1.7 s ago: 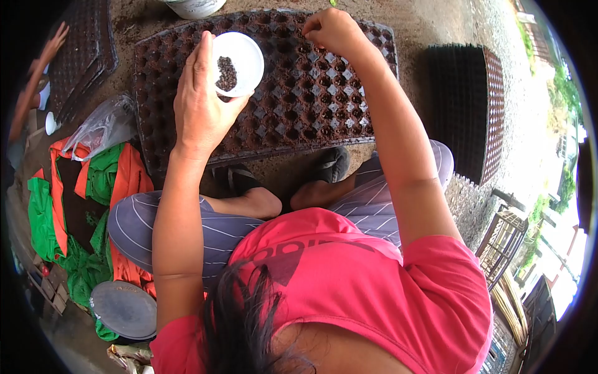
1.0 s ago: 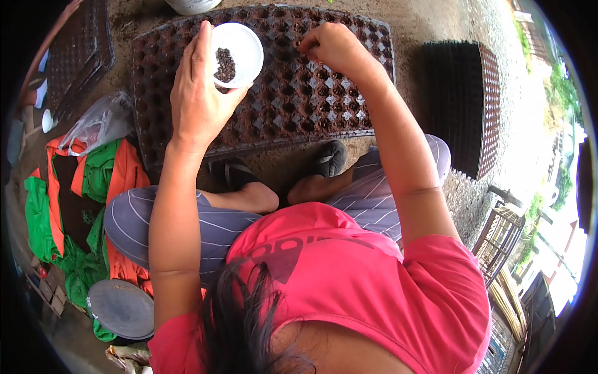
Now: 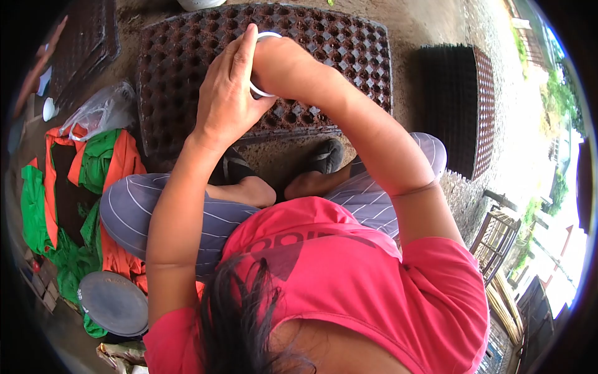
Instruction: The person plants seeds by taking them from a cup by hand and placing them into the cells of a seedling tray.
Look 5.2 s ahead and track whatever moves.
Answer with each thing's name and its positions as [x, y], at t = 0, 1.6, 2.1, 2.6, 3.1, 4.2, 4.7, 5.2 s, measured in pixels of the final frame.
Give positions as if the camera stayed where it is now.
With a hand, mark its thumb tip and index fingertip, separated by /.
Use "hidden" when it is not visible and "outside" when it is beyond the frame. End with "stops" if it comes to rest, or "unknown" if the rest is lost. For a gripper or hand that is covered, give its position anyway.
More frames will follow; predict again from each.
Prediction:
white plastic cup of seeds: [261, 65] hidden [263, 64] [262, 66] [251, 61] hidden [250, 71] [244, 68]
right hand: [256, 76]/[254, 70] [314, 82]/[305, 73] [300, 79]/[295, 71] [296, 76]/[291, 65] [315, 117]/[311, 110] [293, 94]/[291, 86] [278, 67]/[270, 61] [299, 98]/[294, 89]

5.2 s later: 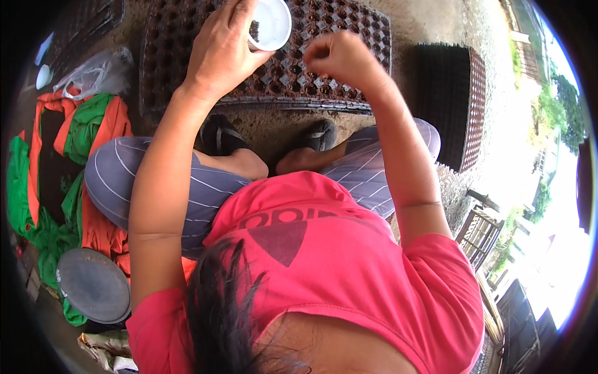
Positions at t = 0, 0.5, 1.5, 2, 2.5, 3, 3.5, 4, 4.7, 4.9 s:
white plastic cup of seeds: [267, 23] [269, 22] [256, 16] [257, 15] [258, 15] [257, 15] [257, 13] [261, 13] [263, 9] [257, 10]
left hand: [263, 44]/outside [271, 43]/outside [256, 36]/outside [255, 35]/outside [254, 36]/outside [254, 36]/outside [257, 37]/outside [263, 37]/outside [269, 36]/outside [262, 35]/outside
right hand: [311, 62]/[305, 55] [301, 17]/[297, 12] [304, 48]/[300, 43] [305, 38]/[299, 32] [300, 45]/[294, 40] [305, 36]/[297, 29] [285, 6]/[282, 2] [269, 13]/[265, 6] [247, 25]/[247, 21] [242, 21]/[242, 18]

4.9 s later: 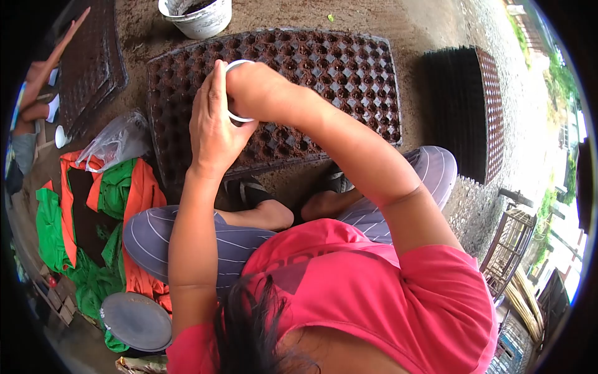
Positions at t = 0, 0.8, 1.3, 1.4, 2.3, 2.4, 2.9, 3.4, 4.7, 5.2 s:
white plastic cup of seeds: [241, 91] [243, 89] [243, 89] [243, 89] [224, 74] [224, 74] [224, 76] [220, 77] [230, 87] [207, 81]
right hand: [233, 99]/[232, 95] [293, 47]/[288, 41] [236, 100]/[236, 94] [234, 103]/[234, 98] [296, 27]/[284, 27] [295, 27]/[284, 26] [239, 56]/[231, 52] [228, 72]/[223, 65] [224, 101]/[220, 97] [279, 78]/[273, 73]

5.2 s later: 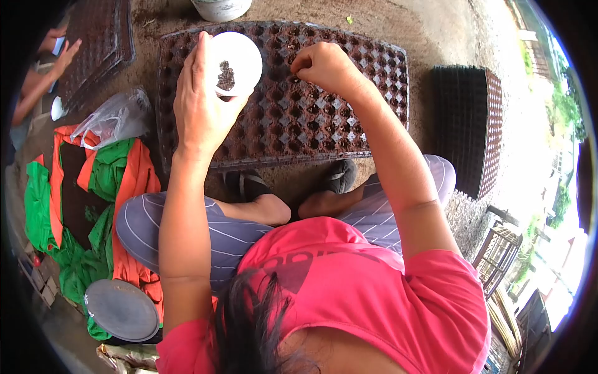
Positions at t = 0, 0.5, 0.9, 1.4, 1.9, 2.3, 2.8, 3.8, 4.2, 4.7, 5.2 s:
white plastic cup of seeds: [234, 64] [232, 64] [232, 64] [231, 64] [244, 71] [255, 77] [269, 84] [238, 84] [267, 101] [252, 100] [268, 121]
right hand: [301, 73]/[295, 67] [303, 71]/[294, 65] [302, 88]/[291, 81] [302, 93]/[294, 86] [303, 93]/[294, 85] [299, 101]/[292, 95] [262, 93]/[265, 87] [300, 124]/[295, 117] [285, 106]/[279, 99] [293, 132]/[288, 124] [256, 107]/[255, 99]

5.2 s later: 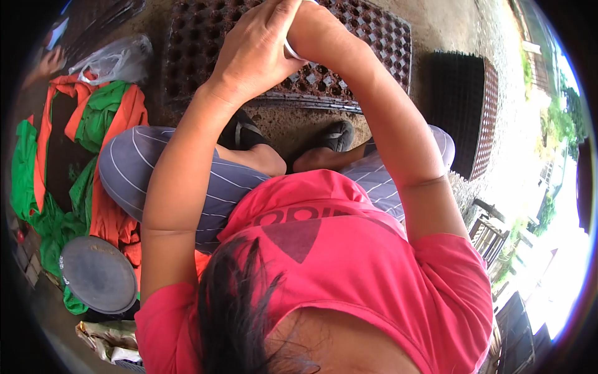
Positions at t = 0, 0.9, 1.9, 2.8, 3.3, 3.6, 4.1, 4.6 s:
white plastic cup of seeds: [294, 33] [270, 22] [257, 21] [273, 33] [253, 15] [267, 20] [242, 4] [239, 2]
left hand: [301, 55]/outside [268, 39]/outside [255, 33]/outside [286, 52]/outside [256, 29]/outside [279, 43]/outside [242, 26]/outside [239, 21]/outside
right hand: [274, 36]/[274, 30] [294, 73]/[286, 68] [287, 77]/[285, 70] [247, 40]/[240, 32] [289, 28]/[283, 22] [253, 29]/[251, 24] [297, 42]/[290, 37] [298, 28]/[289, 24]

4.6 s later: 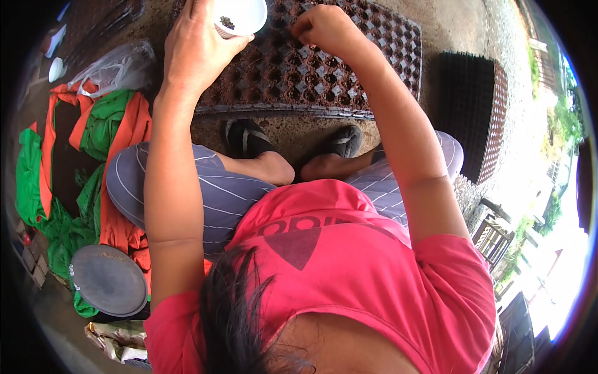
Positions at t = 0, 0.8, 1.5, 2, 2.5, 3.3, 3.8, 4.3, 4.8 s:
white plastic cup of seeds: [240, 13] [264, 12] outside outside outside [266, 10] outside [259, 3] outside
left hand: [242, 33]/outside [267, 36]/outside [235, 23]/outside [240, 23]/outside [242, 22]/outside [272, 40]/outside [245, 21]/outside [260, 32]/outside [238, 16]/outside
right hand: [305, 35]/[295, 30] [266, 24]/[263, 22] [308, 7]/[302, 1] outside outside [251, 32]/[254, 27] outside [243, 26]/[240, 17] outside

